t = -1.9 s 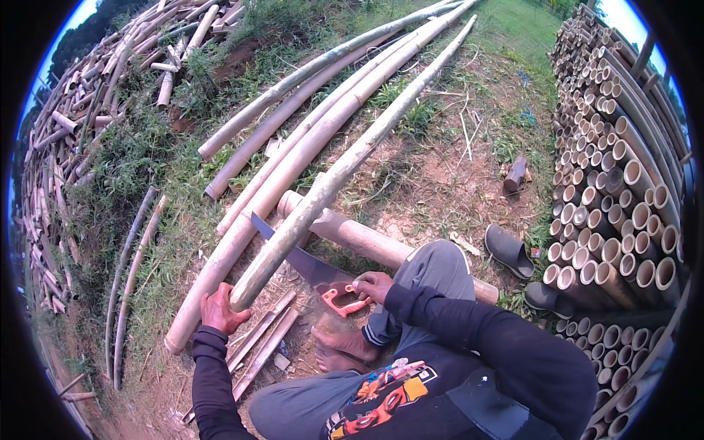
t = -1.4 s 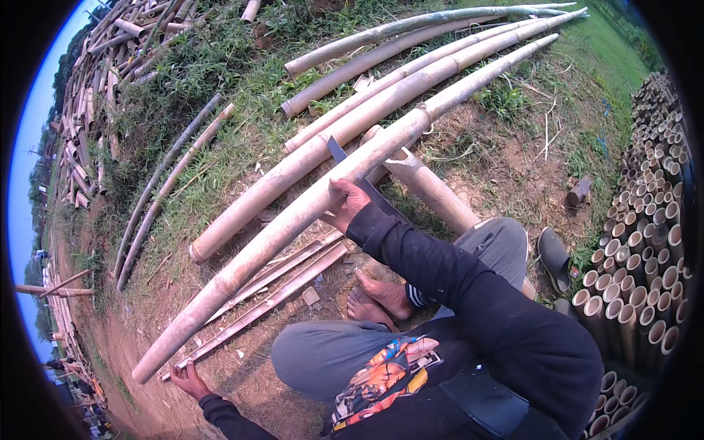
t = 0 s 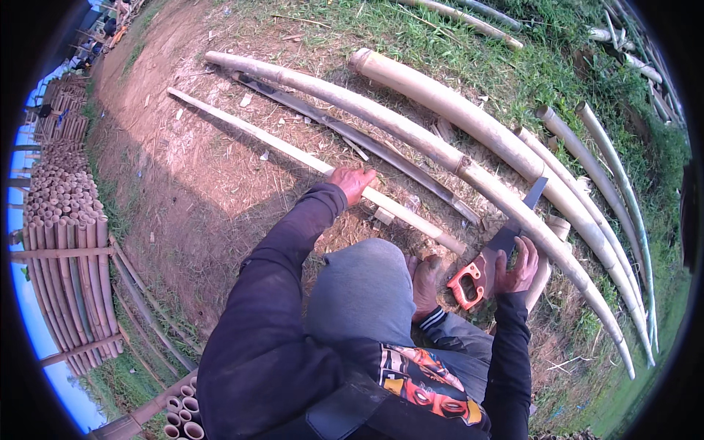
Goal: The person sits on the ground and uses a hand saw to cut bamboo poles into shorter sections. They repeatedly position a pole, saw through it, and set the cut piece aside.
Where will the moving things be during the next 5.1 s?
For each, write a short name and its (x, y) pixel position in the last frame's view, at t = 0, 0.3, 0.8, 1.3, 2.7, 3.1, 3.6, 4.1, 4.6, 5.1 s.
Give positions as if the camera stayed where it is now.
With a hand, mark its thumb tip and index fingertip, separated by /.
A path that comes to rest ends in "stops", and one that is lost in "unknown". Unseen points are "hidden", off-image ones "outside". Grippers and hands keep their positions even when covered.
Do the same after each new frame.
hand saw with orange handle: (494, 251) (494, 251) (494, 251) (494, 251) (548, 318) (539, 300) (549, 275) (551, 262) stops
long mottled bamboo pole: (462, 165) (462, 165) (462, 165) (462, 165) (551, 239) (546, 236) (547, 235) (547, 238) (535, 228) (532, 228)
long split bamboo strip: (324, 168) (326, 159) (370, 114) (401, 126) (482, 176) (483, 177) (486, 177) (480, 181) (404, 211) (404, 211)
left hand: (359, 188)/(367, 182) (403, 199)/(411, 198) (464, 169)/(470, 162) (479, 187)/(482, 165) (459, 172)/(465, 155) (458, 171)/(468, 155) (457, 172)/(469, 154) (447, 181)/(459, 163) (438, 170)/(457, 150) (424, 178)/(438, 159)
right hand: (498, 257)/(514, 238) (467, 258)/(483, 236) (525, 230)/(537, 208) (526, 228)/(540, 207) (509, 364)/(522, 357) (512, 330)/(530, 321) (518, 318)/(533, 309) (526, 301)/(540, 295) (521, 300)/(536, 296) (532, 300)/(541, 294)

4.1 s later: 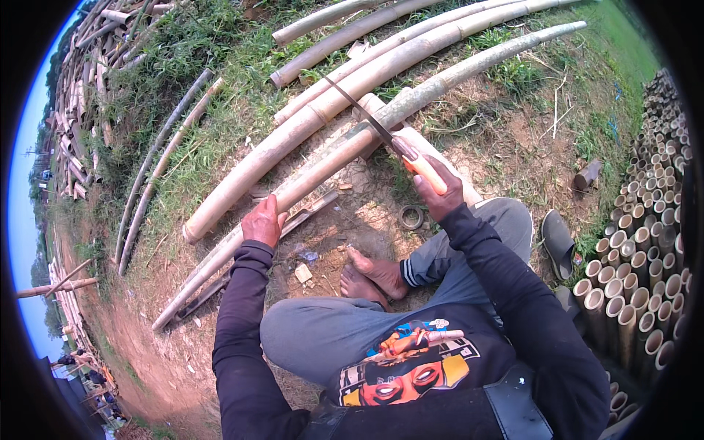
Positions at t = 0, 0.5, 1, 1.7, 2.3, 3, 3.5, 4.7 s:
hand saw with orange handle: (387, 136) (379, 141) (378, 141) (374, 138) (354, 171) (325, 156) (368, 188) (336, 155)
long mottled bamboo pole: (380, 122) (350, 135) (350, 142) (351, 142) (330, 161) (319, 170) stops
long split bamboo strip: (273, 206) (278, 276) stops
left hand: (287, 218)/(273, 203) (281, 217)/(266, 197) (284, 231)/(273, 214) (283, 231)/(271, 215) (272, 245)/(261, 231) (287, 238)/(271, 220) stops
right hand: (419, 179)/(421, 157) (417, 184)/(423, 161) (420, 172)/(425, 153) (412, 161)/(415, 143) (419, 209)/(422, 182) (379, 170)/(382, 145) (431, 221)/(433, 193) (396, 177)/(398, 152)

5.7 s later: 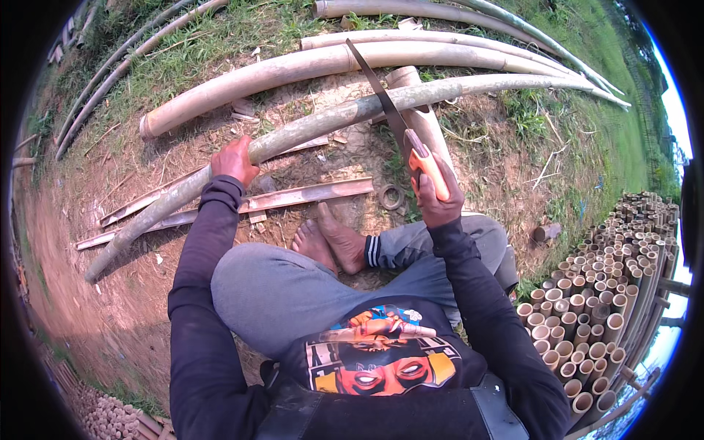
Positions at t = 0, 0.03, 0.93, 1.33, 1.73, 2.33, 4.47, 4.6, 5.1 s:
hand saw with orange handle: (399, 125) (390, 108) (424, 185) (418, 173) (392, 116) (415, 168) (414, 152) (395, 103) (388, 100)
right hand: (426, 179)/(435, 158) (418, 159)/(427, 139) (449, 244)/(457, 217) (445, 233)/(452, 207) (419, 169)/(427, 149) (440, 224)/(450, 199) (439, 207)/(448, 184) (417, 153)/(429, 135) (406, 151)/(419, 133)

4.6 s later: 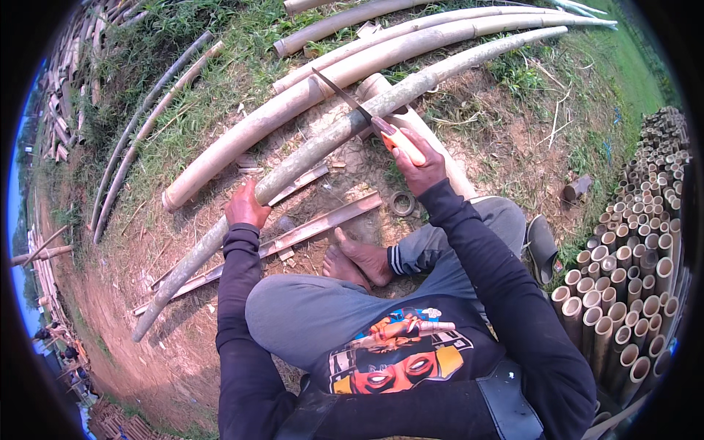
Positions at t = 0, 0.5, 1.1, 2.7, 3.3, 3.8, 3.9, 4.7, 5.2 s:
hand saw with orange handle: (368, 117) (363, 115) (370, 125) (385, 149) (378, 165) (378, 172) stops
long mottled bamboo pole: (352, 123) (348, 127) (347, 126) (346, 128) (455, 67) (455, 67) (455, 67) (455, 67) (465, 63)
gray-green bamboo section: hidden hidden hidden hidden (258, 205) (241, 286) (249, 280) (157, 124) (157, 124)
left hand: (265, 206)/(254, 181) (264, 209)/(250, 185) (259, 206)/(248, 182) (264, 209)/(251, 186) (258, 225)/(247, 200) (224, 287)/(224, 299) (233, 281)/(240, 280) (265, 182)/(257, 167) (362, 133)/(349, 109)
right hand: (401, 159)/(408, 136) (392, 159)/(400, 137) (401, 174)/(407, 151) (418, 205)/(426, 179) (401, 211)/(410, 181) (408, 205)/(413, 190) (417, 203)/(421, 188) (368, 246)/(364, 228) (385, 245)/(387, 233)

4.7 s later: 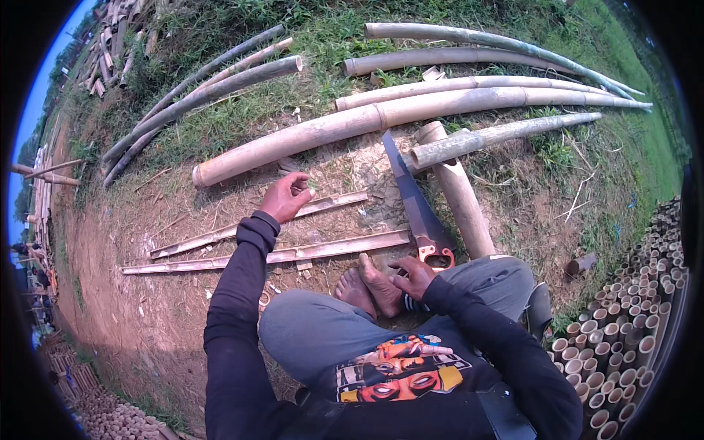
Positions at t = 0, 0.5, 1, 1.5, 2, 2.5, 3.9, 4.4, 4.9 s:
long mottled bamboo pole: (506, 132) (514, 131) (400, 154) (353, 188) (326, 200) (291, 187) (309, 185) (330, 182) (373, 168)
long split bamboo strip: (275, 256) (275, 256) (275, 256) (275, 256) (275, 256) (260, 248) (279, 186) (300, 189) (318, 180)
left hand: (310, 191)/(303, 174) (410, 172)/(403, 146) (130, 272)/(135, 257) (199, 250)/(210, 251) (265, 241)/(254, 223) (259, 243)/(242, 265) (278, 188)/(285, 181) (303, 194)/(313, 196) (291, 215)/(297, 216)
right hand: (390, 277)/(389, 260) (401, 280)/(404, 270) (464, 156)/(434, 158) (395, 187)/(398, 163) (413, 175)/(401, 149) (368, 239)/(351, 215) (451, 167)/(441, 145) (459, 158)/(452, 137) (440, 159)/(434, 139)

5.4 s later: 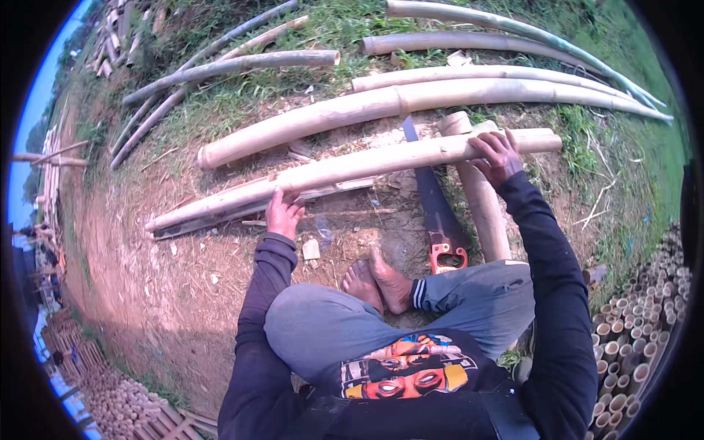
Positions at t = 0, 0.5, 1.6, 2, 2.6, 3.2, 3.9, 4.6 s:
hand saw with orange handle: (436, 206) (436, 206) (436, 206) (423, 202) (460, 246) (512, 186) (494, 184) (524, 203)
long mottled bamboo pole: (357, 167) (352, 160) (350, 165) (348, 159) (348, 157) (348, 151) (339, 159) (365, 157)
long split bamboo strip: (313, 175) (288, 175) (326, 169) (320, 165) (323, 163) (326, 161) (323, 165) (365, 183)
left hand: (276, 188)/(286, 190) (341, 188)/(336, 154) (323, 183)/(321, 157) (318, 180)/(315, 158) (320, 178)/(314, 160) (326, 174)/(316, 157) (315, 179)/(312, 158) (366, 184)/(356, 154)
right hand: (474, 165)/(471, 142) (482, 146)/(472, 124) (384, 184)/(380, 165) (430, 264)/(435, 262) (467, 301)/(481, 283) (517, 245)/(530, 229) (504, 241)/(515, 225) (529, 258)/(539, 245)

